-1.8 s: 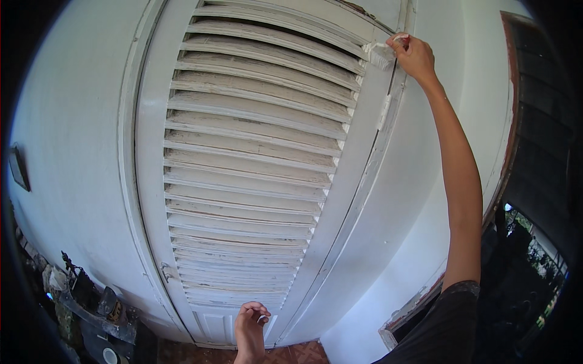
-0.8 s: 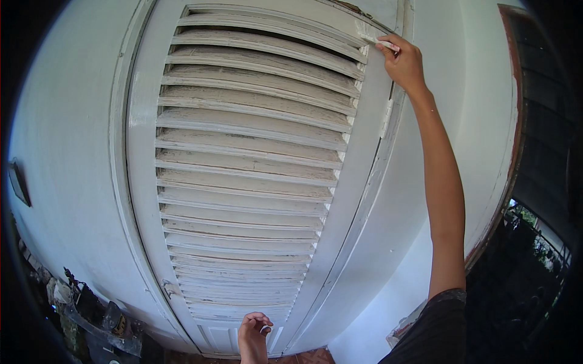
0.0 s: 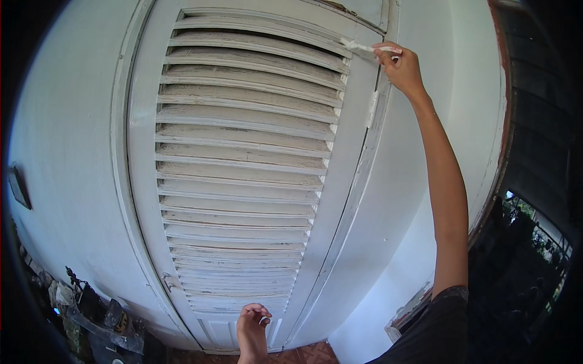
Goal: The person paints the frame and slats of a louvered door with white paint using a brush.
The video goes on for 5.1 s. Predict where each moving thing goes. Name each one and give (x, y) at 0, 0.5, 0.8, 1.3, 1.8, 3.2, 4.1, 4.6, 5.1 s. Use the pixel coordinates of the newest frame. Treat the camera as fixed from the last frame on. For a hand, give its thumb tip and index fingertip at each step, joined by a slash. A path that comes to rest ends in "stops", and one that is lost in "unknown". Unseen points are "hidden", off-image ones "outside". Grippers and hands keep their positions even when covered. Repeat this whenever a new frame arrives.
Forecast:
white paintbrush with red-tipped handle: (369, 49) (361, 50) (366, 56) (372, 42) (381, 80) (293, 320) outside (258, 361) (299, 358)
right hand: (378, 48)/(373, 45) (362, 55)/(365, 52) (374, 57)/(374, 56) (381, 46)/(378, 41) (391, 84)/(389, 78) (306, 313)/(303, 316) (261, 355)/(251, 361) (283, 354)/(274, 361) (316, 352)/(309, 356)

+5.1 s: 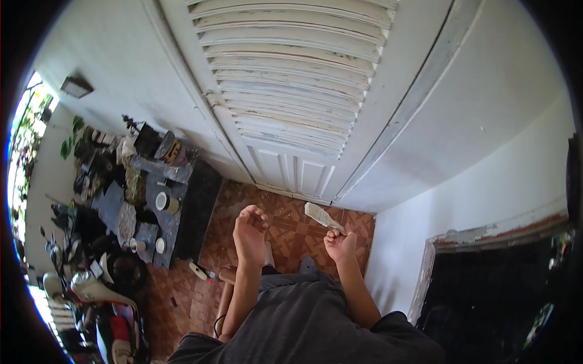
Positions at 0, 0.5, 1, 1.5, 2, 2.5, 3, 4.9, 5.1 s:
white paintbrush with red-tipped handle: (326, 220) (320, 203) (295, 214) (224, 202) (169, 226) (173, 201) (167, 193) stops
left hand: (244, 215)/(253, 208) (341, 274)/(352, 246) (101, 280)/(129, 258) (189, 261)/(195, 258) (169, 277)/(169, 272) (170, 273)/(170, 269) (161, 261)/(164, 257) unknown
right hand: (348, 222)/(336, 223) (344, 207)/(337, 215) (318, 212)/(309, 220) (240, 186)/(231, 196) (167, 209)/(170, 218) (172, 188)/(174, 195) (165, 185)/(168, 189) (164, 197)/(169, 196) (164, 196)/(170, 195)

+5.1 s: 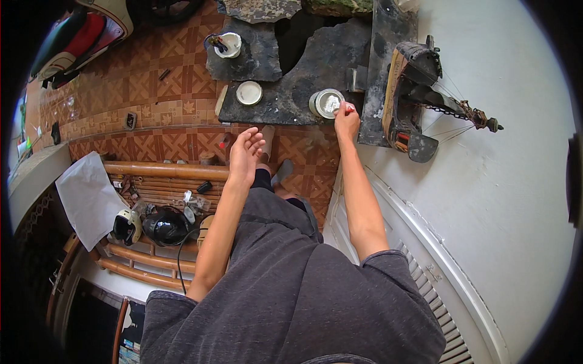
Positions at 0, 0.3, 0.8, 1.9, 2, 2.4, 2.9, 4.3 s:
white paintbrush with red-tipped handle: (338, 106) (342, 111) (343, 118) (399, 264) (395, 277) (401, 299) (424, 283) (405, 254)
left hand: (246, 132)/(256, 129) (251, 129)/(260, 127) (252, 132)/(261, 129) (344, 179)/(350, 178) (344, 196)/(349, 197) (352, 233)/(356, 231) (368, 215)/(370, 215) (384, 208)/(384, 210)
right hand: (341, 102)/(341, 106) (358, 113)/(349, 112) (356, 136)/(346, 135) (393, 276)/(396, 271) (386, 293)/(390, 284) (388, 298)/(395, 303) (411, 279)/(418, 287) (395, 252)/(399, 256)

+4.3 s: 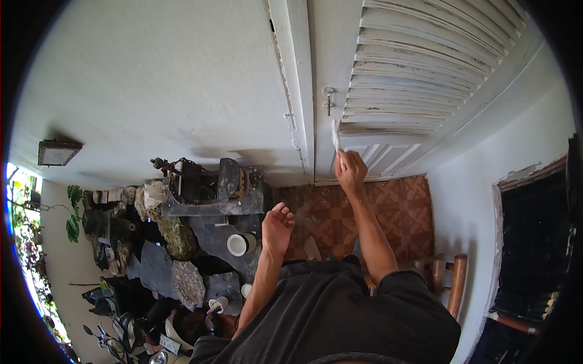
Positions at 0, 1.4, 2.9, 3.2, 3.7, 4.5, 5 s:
white paintbrush with red-tipped handle: (337, 141) (353, 100) (333, 152) (335, 140) (340, 120) (344, 117) (338, 134)
right hand: (340, 155)/(341, 149) (355, 121)/(358, 114) (334, 163)/(335, 157) (336, 152)/(338, 146) (339, 141)/(341, 134) (343, 131)/(344, 124) (339, 151)/(339, 145)

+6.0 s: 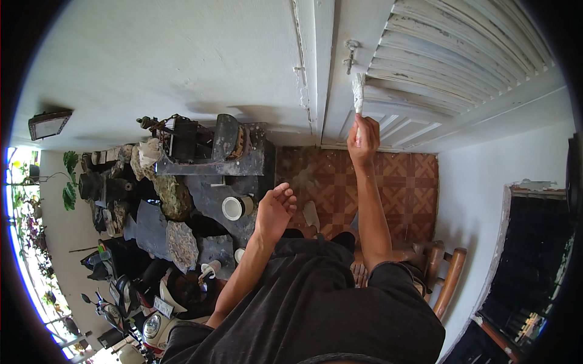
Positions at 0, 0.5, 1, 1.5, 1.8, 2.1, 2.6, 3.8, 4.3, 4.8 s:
white paintbrush with red-tipped handle: (359, 100) (347, 128) (363, 90) (381, 62) (359, 90) (353, 116) (343, 122) (336, 108) (342, 82) (366, 117)
left hand: (278, 192)/(286, 186) (284, 191)/(291, 185) (290, 181)/(299, 174) (286, 183)/(294, 175) (280, 189)/(288, 181) (285, 190)/(293, 182) (285, 192)/(292, 185) (277, 193)/(284, 186) (283, 188)/(291, 181) (260, 178)/(275, 161)
right hand: (356, 121)/(358, 114) (346, 141)/(347, 135) (362, 106)/(364, 98) (379, 86)/(383, 79) (361, 112)/(363, 106) (356, 130)/(357, 124) (355, 135)/(354, 127) (334, 121)/(336, 113) (341, 98)/(342, 89) (381, 130)/(382, 123)

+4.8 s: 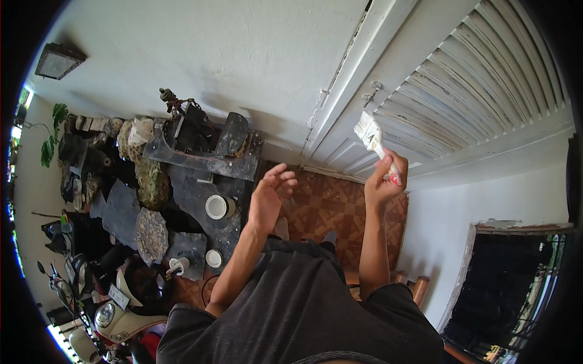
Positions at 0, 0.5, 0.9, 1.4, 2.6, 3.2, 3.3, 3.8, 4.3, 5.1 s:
white paintbrush with red-tipped handle: (374, 142) hidden hidden hidden hidden hidden hidden (356, 196) (235, 213) (218, 202)
left hand: (272, 176)/(285, 165) (258, 219)/(258, 209) (302, 286)/(301, 283) (345, 304)/(335, 298) (370, 313)/(367, 318) (372, 317)/(361, 317) (365, 317)/(356, 314) (296, 252)/(285, 246) (242, 229)/(243, 227) (219, 231)/(222, 227)
right hand: (385, 154)/(386, 149) (364, 192)/(361, 190) (393, 246)/(393, 246) (405, 253)/(403, 255) (421, 246)/(421, 244) (420, 244)/(417, 238) (416, 239)/(411, 234) (339, 216)/(326, 211) (237, 213)/(234, 208) (214, 197)/(218, 196)

